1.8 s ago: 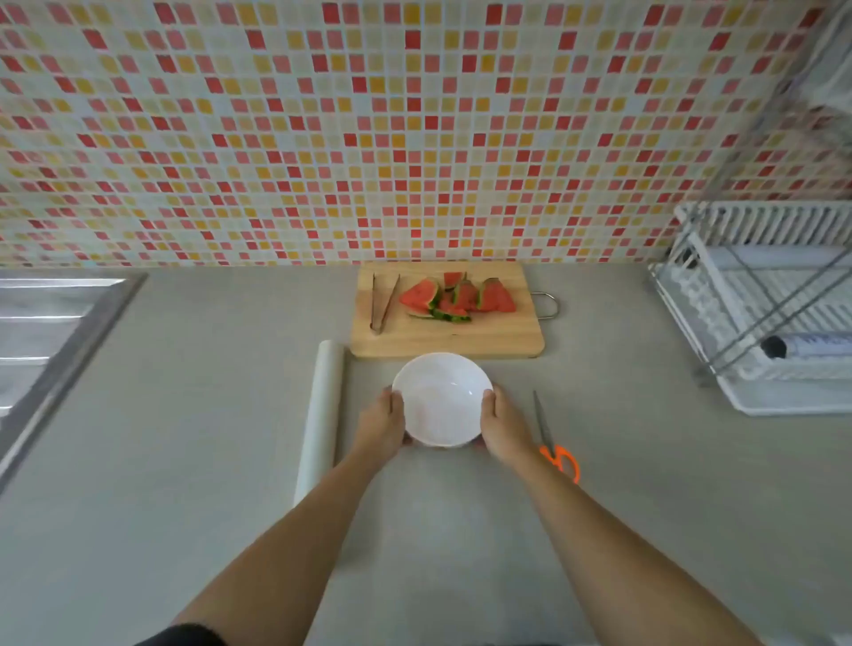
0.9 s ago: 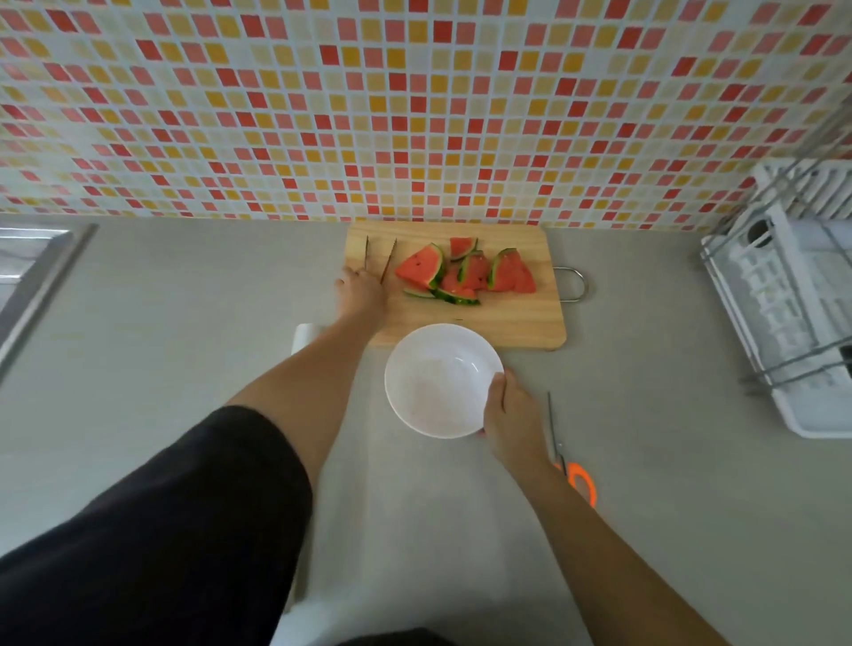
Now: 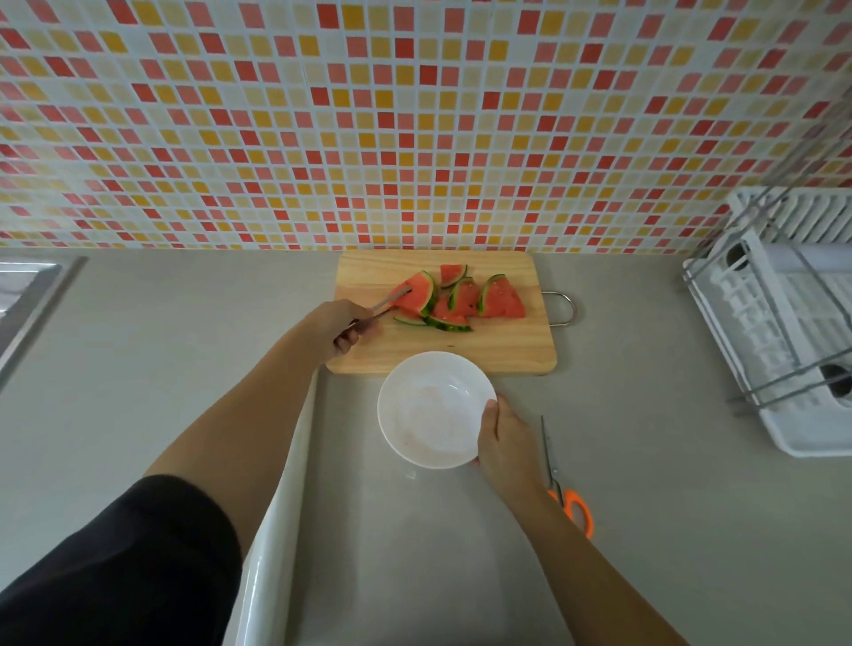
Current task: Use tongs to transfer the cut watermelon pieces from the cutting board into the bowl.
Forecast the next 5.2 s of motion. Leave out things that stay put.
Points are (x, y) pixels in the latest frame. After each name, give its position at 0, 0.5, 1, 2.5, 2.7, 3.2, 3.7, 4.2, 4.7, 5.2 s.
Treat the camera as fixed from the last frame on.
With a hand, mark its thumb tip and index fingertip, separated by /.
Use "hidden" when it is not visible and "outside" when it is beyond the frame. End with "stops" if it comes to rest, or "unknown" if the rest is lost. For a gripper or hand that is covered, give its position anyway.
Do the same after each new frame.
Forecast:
metal tongs: (381, 308) (382, 310) (394, 399) (484, 308) (487, 311) (440, 281) (432, 287) (402, 386) (412, 339) (415, 324)
large seeded watermelon slice: (415, 293) (427, 299) (431, 420) (451, 415) stops
medium watermelon slice: (465, 297) (465, 297) (465, 297) (465, 297) (465, 297) (465, 297) (472, 295) (434, 408) stops
left hand: (366, 319)/(371, 326) (360, 326)/(370, 339) (370, 387)/(358, 403) (463, 313)/(459, 323) (472, 306)/(459, 317) (419, 275)/(411, 283) (423, 287)/(418, 295) (380, 382)/(375, 396) (398, 336)/(388, 354) (401, 329)/(404, 339)
right hand: (491, 401)/(479, 402) (493, 399)/(476, 408) (496, 399)/(478, 416) stops

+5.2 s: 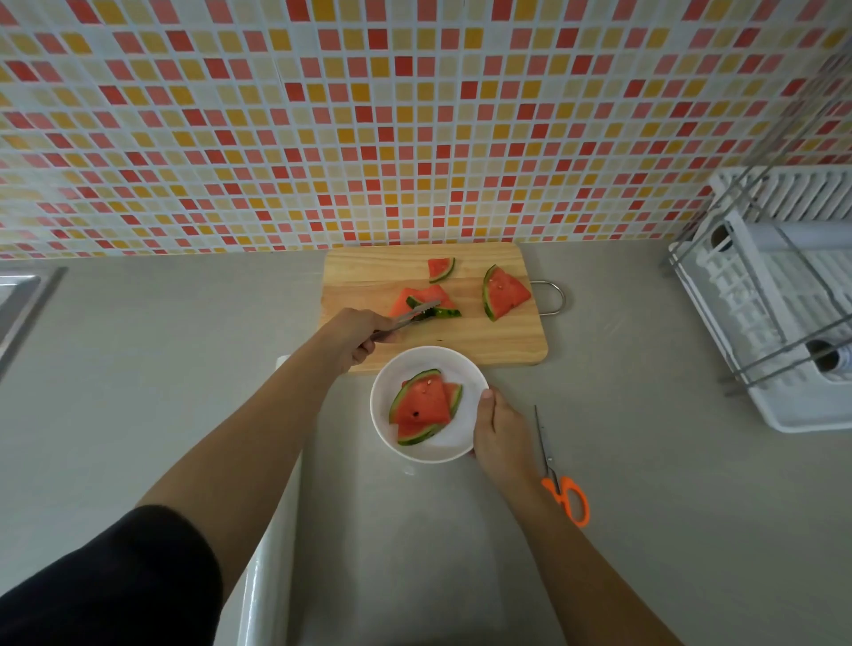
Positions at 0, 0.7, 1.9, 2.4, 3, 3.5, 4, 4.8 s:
metal tongs: (405, 320) (370, 396) (375, 316) (365, 304) (387, 312) (409, 309) (415, 305) (387, 394)
dark-rinded watermelon slice: (433, 302) (412, 410) (407, 402) stops
thick striped-rind watermelon wedge: (403, 301) (403, 301) (410, 296) (411, 301) (444, 305) (463, 308) (473, 306) (434, 407)
left hand: (391, 325)/(394, 335) (354, 385)/(336, 400) (359, 328)/(365, 332) (351, 315)/(356, 312) (370, 316)/(364, 329) (390, 305)/(381, 323) (399, 306)/(402, 317) (361, 388)/(365, 400)

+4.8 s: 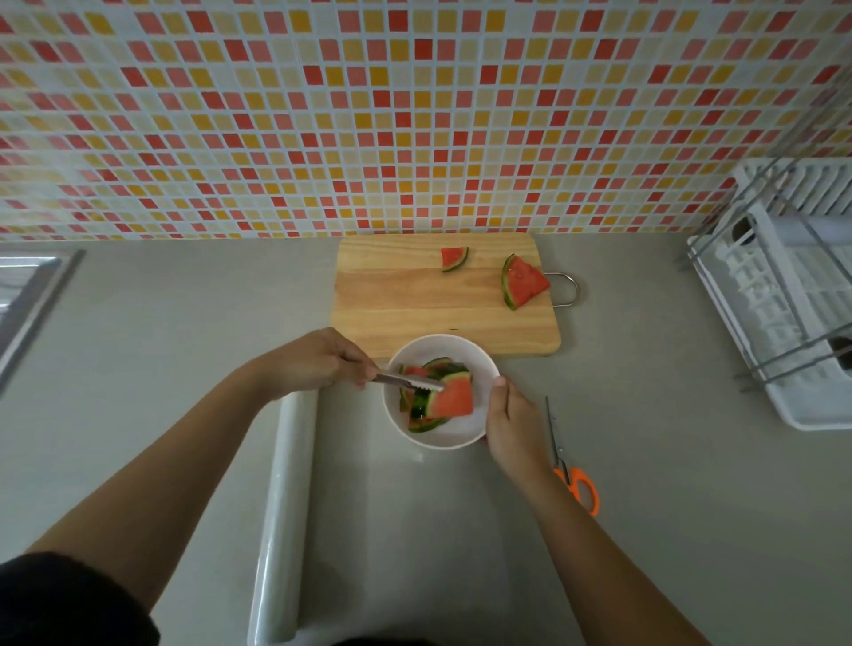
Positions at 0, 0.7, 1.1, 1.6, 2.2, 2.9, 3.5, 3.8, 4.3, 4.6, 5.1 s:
metal tongs: (399, 380) (443, 291) (484, 277) (454, 276) (403, 295) (402, 299) (377, 311) (374, 367) (396, 279) (428, 274) (417, 283)
thick striped-rind watermelon wedge: (446, 394) (452, 427) stops
large triangular watermelon slice: (523, 281) (523, 281) (528, 279) (495, 286) (450, 294) (455, 295) (446, 301) (436, 383) (436, 395) stops
left hand: (374, 373)/(377, 385) (429, 293)/(420, 311) (468, 284)/(458, 293) (433, 271)/(423, 281) (389, 293)/(385, 298) (381, 302)/(366, 301) (350, 317)/(351, 337) (344, 360)/(354, 364) (387, 284)/(379, 290) (422, 287)/(409, 287) (404, 296)/(406, 289)

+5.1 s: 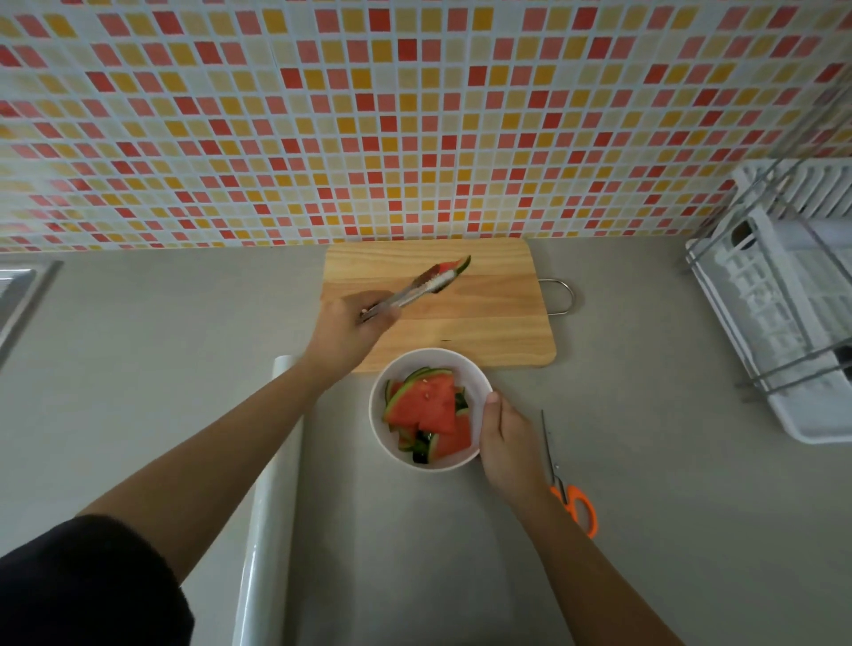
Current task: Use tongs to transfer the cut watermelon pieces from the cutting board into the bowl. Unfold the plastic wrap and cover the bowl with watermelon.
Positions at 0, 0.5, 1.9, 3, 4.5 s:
white bowl: (430, 410) (430, 410) (434, 449) (442, 507) (442, 507)
metal tongs: (405, 296) (418, 419) (366, 299) stops
roll of plastic wrap: (276, 495) (276, 495) (276, 495) (282, 518) (399, 492)
small watermelon piece: (451, 270) (454, 420) (471, 466) stops
left hand: (391, 310)/(394, 302) (379, 446)/(396, 411) (368, 404)/(376, 449) (284, 467)/(289, 488) (398, 418)/(408, 353)
right hand: (493, 396)/(478, 423) (498, 391)/(473, 419) (497, 419)/(483, 444) (528, 443)/(525, 417) (456, 211)/(451, 220)

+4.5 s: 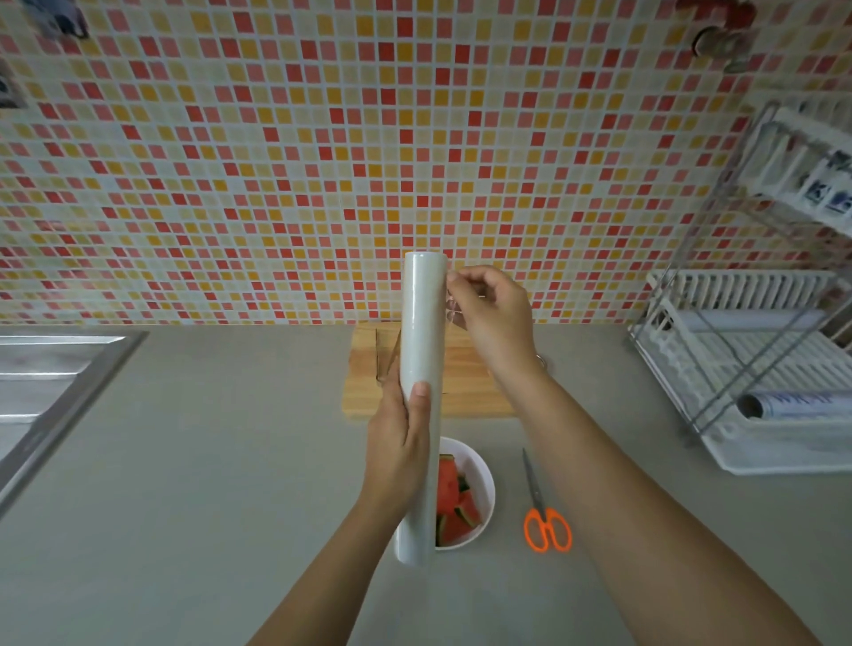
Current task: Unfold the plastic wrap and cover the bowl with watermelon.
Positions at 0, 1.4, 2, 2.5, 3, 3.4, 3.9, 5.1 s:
roll of plastic wrap: (421, 406) (434, 334) (437, 317) (432, 297) (420, 289) (427, 301) (458, 396) (467, 458)
left hand: (418, 381)/(423, 358) (415, 318)/(432, 312) (419, 299)/(430, 301) (417, 276)/(429, 286) (402, 265)/(421, 276) (408, 262)/(428, 295) (444, 348)/(461, 373) (463, 434)/(444, 436)
right hand: (451, 272)/(448, 276) (441, 336)/(444, 332) (465, 342)/(462, 347) (442, 392)/(451, 391) (442, 414)/(450, 419) (468, 427)/(469, 414) (482, 345)/(467, 378) (516, 423)/(506, 448)

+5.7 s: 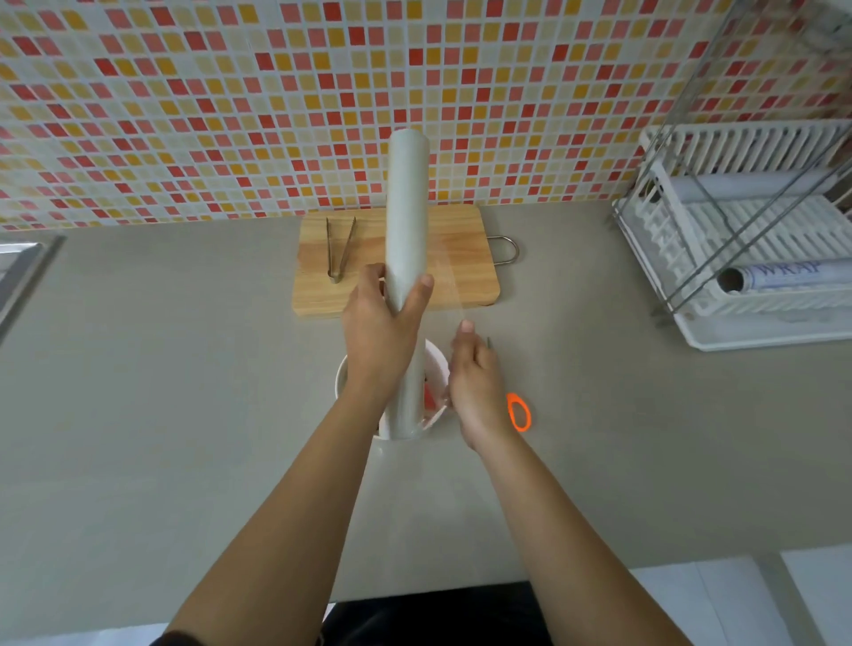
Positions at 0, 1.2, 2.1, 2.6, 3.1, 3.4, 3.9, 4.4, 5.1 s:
roll of plastic wrap: (406, 290) (410, 367) (359, 374) (333, 378) (310, 385) (314, 397) (315, 395) (317, 394) (329, 397)
left hand: (425, 273)/(396, 271) (428, 338)/(391, 349) (370, 350)/(366, 365) (340, 358)/(341, 368) (328, 366)/(312, 376) (330, 379)/(322, 391) (332, 382)/(322, 390) (332, 379)/(324, 389) (338, 381)/(344, 391)
right hand: (470, 319)/(456, 363) (470, 344)/(453, 356) (451, 346)/(434, 370) (453, 346)/(434, 372) (456, 347)/(434, 374) (450, 349)/(431, 373) (444, 358)/(437, 367) (466, 341)/(437, 328) (445, 341)/(427, 333)

